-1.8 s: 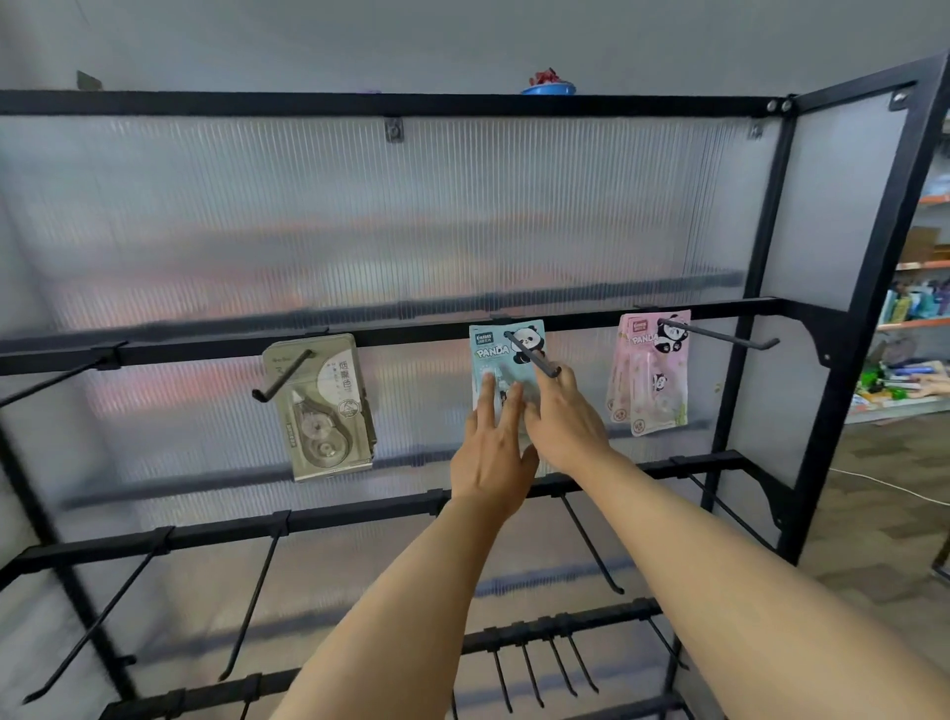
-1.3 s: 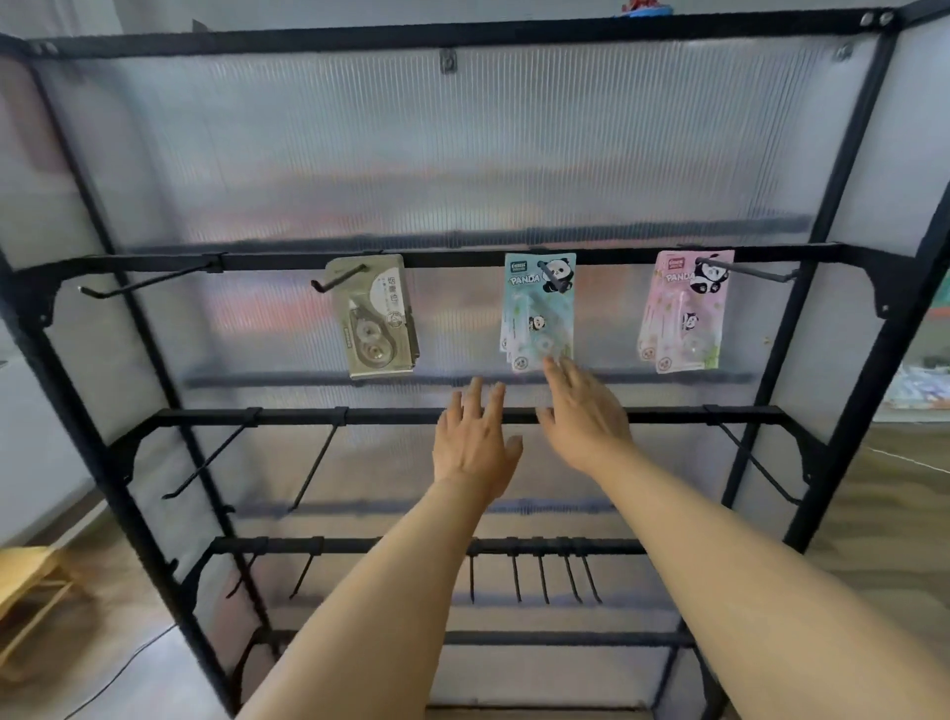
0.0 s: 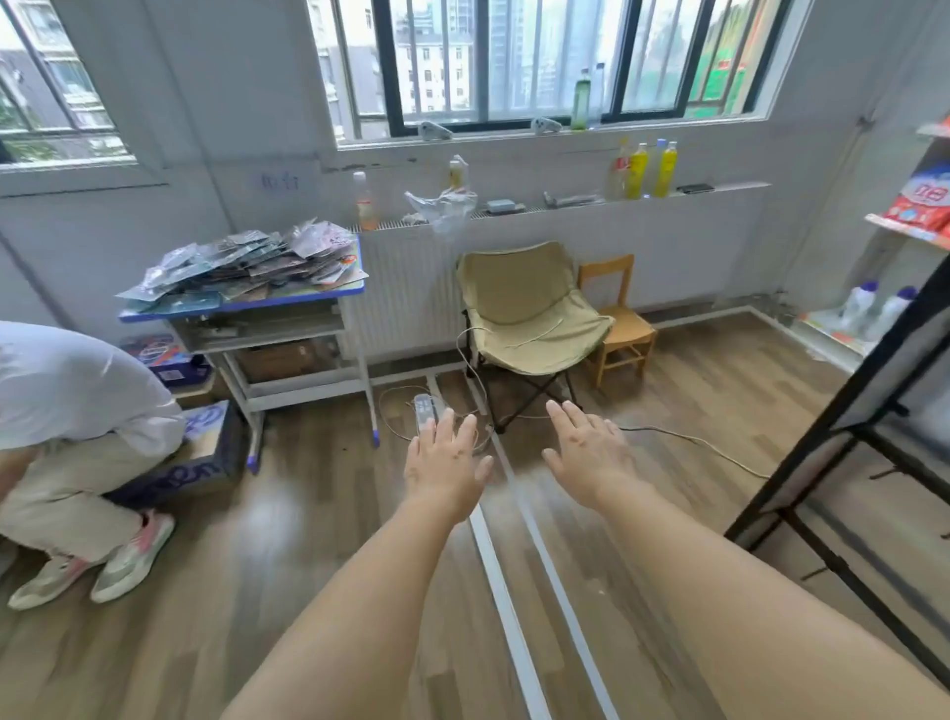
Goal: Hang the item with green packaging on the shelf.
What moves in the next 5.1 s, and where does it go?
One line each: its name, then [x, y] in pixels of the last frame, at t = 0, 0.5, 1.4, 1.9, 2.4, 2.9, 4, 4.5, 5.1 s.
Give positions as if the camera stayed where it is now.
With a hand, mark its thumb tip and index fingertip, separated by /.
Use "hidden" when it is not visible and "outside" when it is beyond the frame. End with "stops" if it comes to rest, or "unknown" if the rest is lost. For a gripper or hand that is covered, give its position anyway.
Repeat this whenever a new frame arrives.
green panda correction tape pack: hidden hidden [232, 252] [232, 252] [232, 252] [215, 261] [230, 243] stops
left hand: [488, 448]/[468, 407] [361, 355]/[342, 333] [239, 274]/[225, 263] [213, 259]/[200, 252] [195, 266]/[190, 251] [190, 271]/[194, 256] [229, 240]/[220, 242] [237, 254]/[228, 241] [235, 253]/[233, 240]
right hand: [544, 441]/[550, 393] [403, 337]/[404, 305] [274, 254]/[277, 236] [246, 236]/[249, 226] [237, 249]/[240, 243] [232, 259]/[234, 250] [249, 242]/[255, 235] [251, 246]/[256, 243] [260, 244]/[279, 233]

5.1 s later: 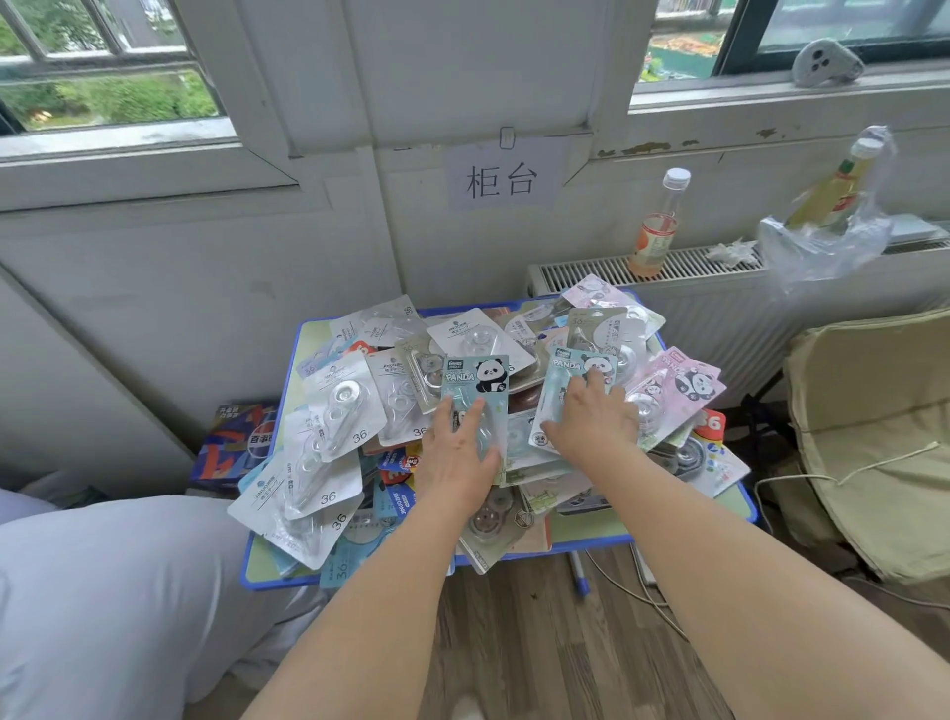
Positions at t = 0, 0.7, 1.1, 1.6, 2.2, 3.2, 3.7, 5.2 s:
green panda correction tape pack: [475, 413] [497, 398] [570, 385] [740, 512] outside hidden hidden hidden
green panda correction tape pack: [572, 398] [602, 395] [689, 419] [930, 682] hidden hidden hidden hidden
left hand: [492, 441]/[476, 391] [521, 427]/[496, 377] [586, 423]/[574, 366] [747, 571]/[767, 496] outside unknown
right hand: [546, 416]/[579, 376] [595, 420]/[608, 381] [660, 439]/[698, 410] [886, 686]/outside unknown

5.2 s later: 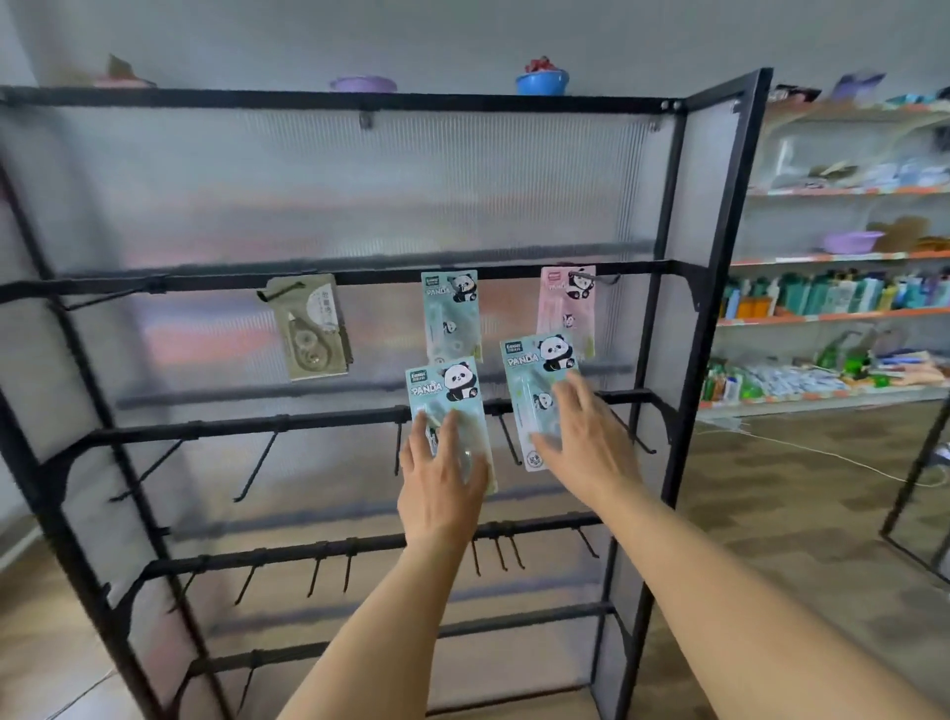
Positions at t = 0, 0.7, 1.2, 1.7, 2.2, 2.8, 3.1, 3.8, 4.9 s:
green panda correction tape pack: [450, 423] [420, 369] [410, 366] [441, 350] [462, 345] [456, 325] [449, 317] [453, 321] hidden
green panda correction tape pack: [545, 399] [483, 343] [477, 346] [475, 345] [464, 343] [458, 323] [451, 316] hidden hidden
left hand: [479, 447]/[451, 402] [461, 398]/[421, 354] [448, 396]/[410, 353] [473, 389]/[445, 344] [488, 383]/[454, 333] [480, 371]/[457, 315] [467, 357]/[452, 308] [443, 408]/[423, 363] unknown
right hand: [532, 426]/[552, 385] [474, 381]/[486, 320] [470, 369]/[488, 316] [463, 348]/[480, 306] [482, 344]/[487, 303] [467, 334]/[478, 295] [458, 329]/[472, 293] [453, 379]/[456, 341] outside

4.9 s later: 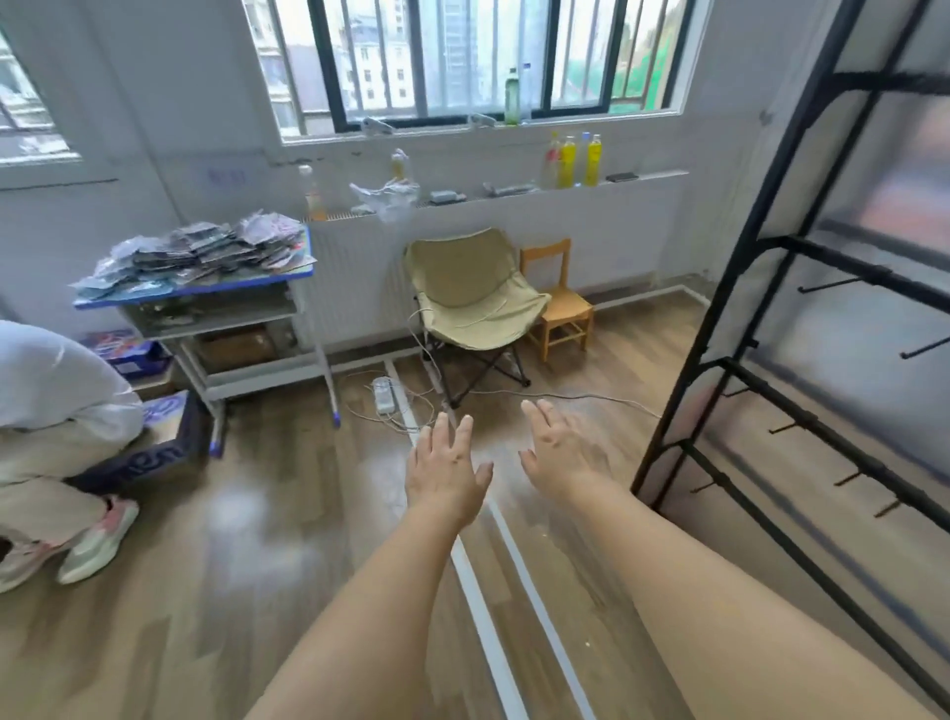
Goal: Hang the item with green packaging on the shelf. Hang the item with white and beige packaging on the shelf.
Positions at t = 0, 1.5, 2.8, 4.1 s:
left hand: [488, 452]/[463, 407] [204, 283]/[187, 271] [167, 227]/[159, 219] [186, 232]/[181, 226]
right hand: [520, 441]/[524, 391] [231, 269]/[231, 248] [189, 215]/[192, 207] [194, 226]/[213, 216]

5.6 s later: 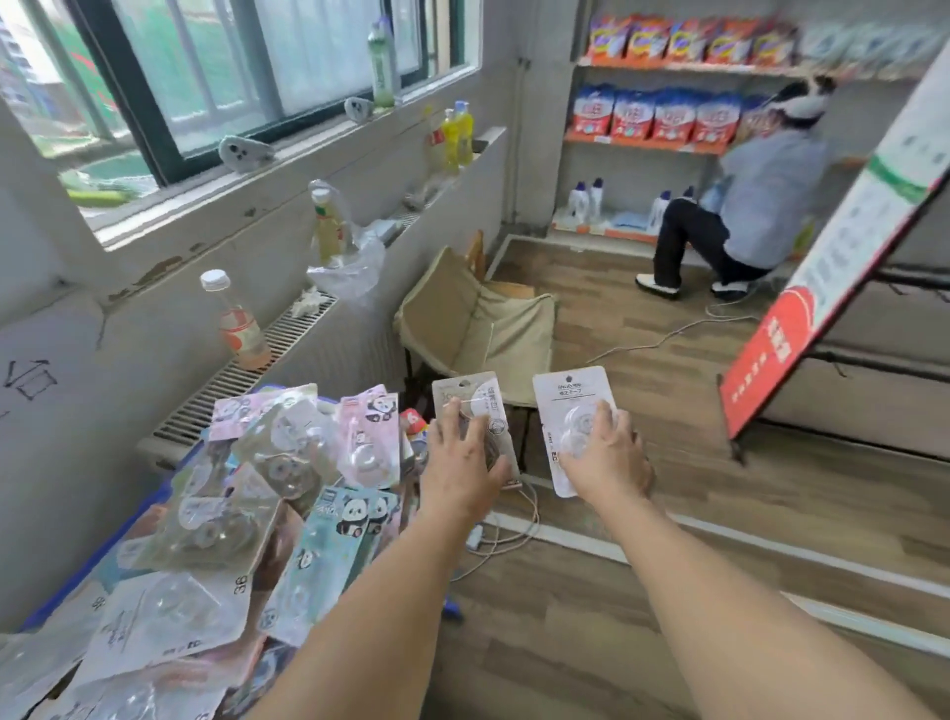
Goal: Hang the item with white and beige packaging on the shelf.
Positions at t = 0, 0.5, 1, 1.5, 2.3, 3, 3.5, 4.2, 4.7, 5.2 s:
beige correction tape pack: [475, 428] [748, 479] outside outside outside outside outside outside outside outside
white correction tape pack: [576, 429] [912, 532] outside outside outside outside outside outside outside outside
left hand: [500, 451]/[482, 412] [781, 510]/[765, 465] outside outside outside outside outside outside outside outside
right hand: [565, 443]/[599, 402] [876, 542]/[941, 515] outside outside outside outside outside outside outside outside

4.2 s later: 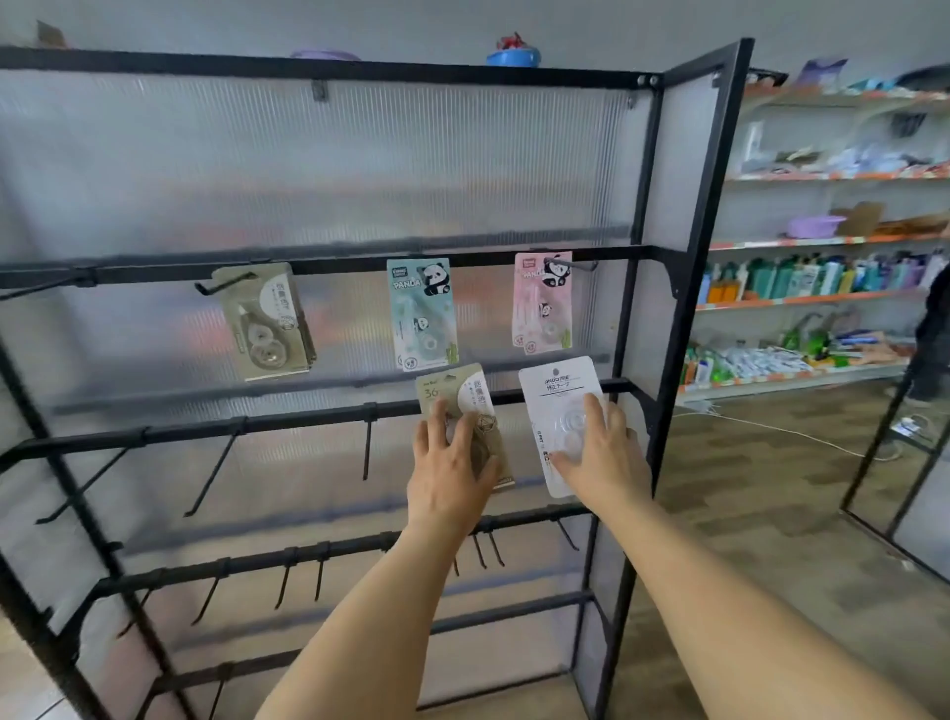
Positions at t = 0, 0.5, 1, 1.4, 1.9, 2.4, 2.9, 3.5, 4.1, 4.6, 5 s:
beige correction tape pack: [465, 428] [390, 439] [285, 439] [253, 369] [255, 355] [261, 330] stops
white correction tape pack: [566, 425] [479, 409] [369, 399] [325, 402] [330, 399] [318, 401] [120, 406] outside outside outside outside
left hand: [494, 453]/[473, 409] [424, 459]/[395, 415] [303, 462]/[273, 415] [233, 415]/[212, 356] [227, 381]/[209, 320] [234, 396]/[207, 331] [42, 423]/[2, 369] outside outside outside outside
right hand: [552, 449]/[589, 392] [472, 436]/[501, 372] [359, 428]/[394, 359] [300, 429]/[354, 366] [307, 424]/[362, 361] [296, 430]/[355, 362] [95, 441]/[154, 356] outside/[5, 322] outside outside outside/[8, 309]

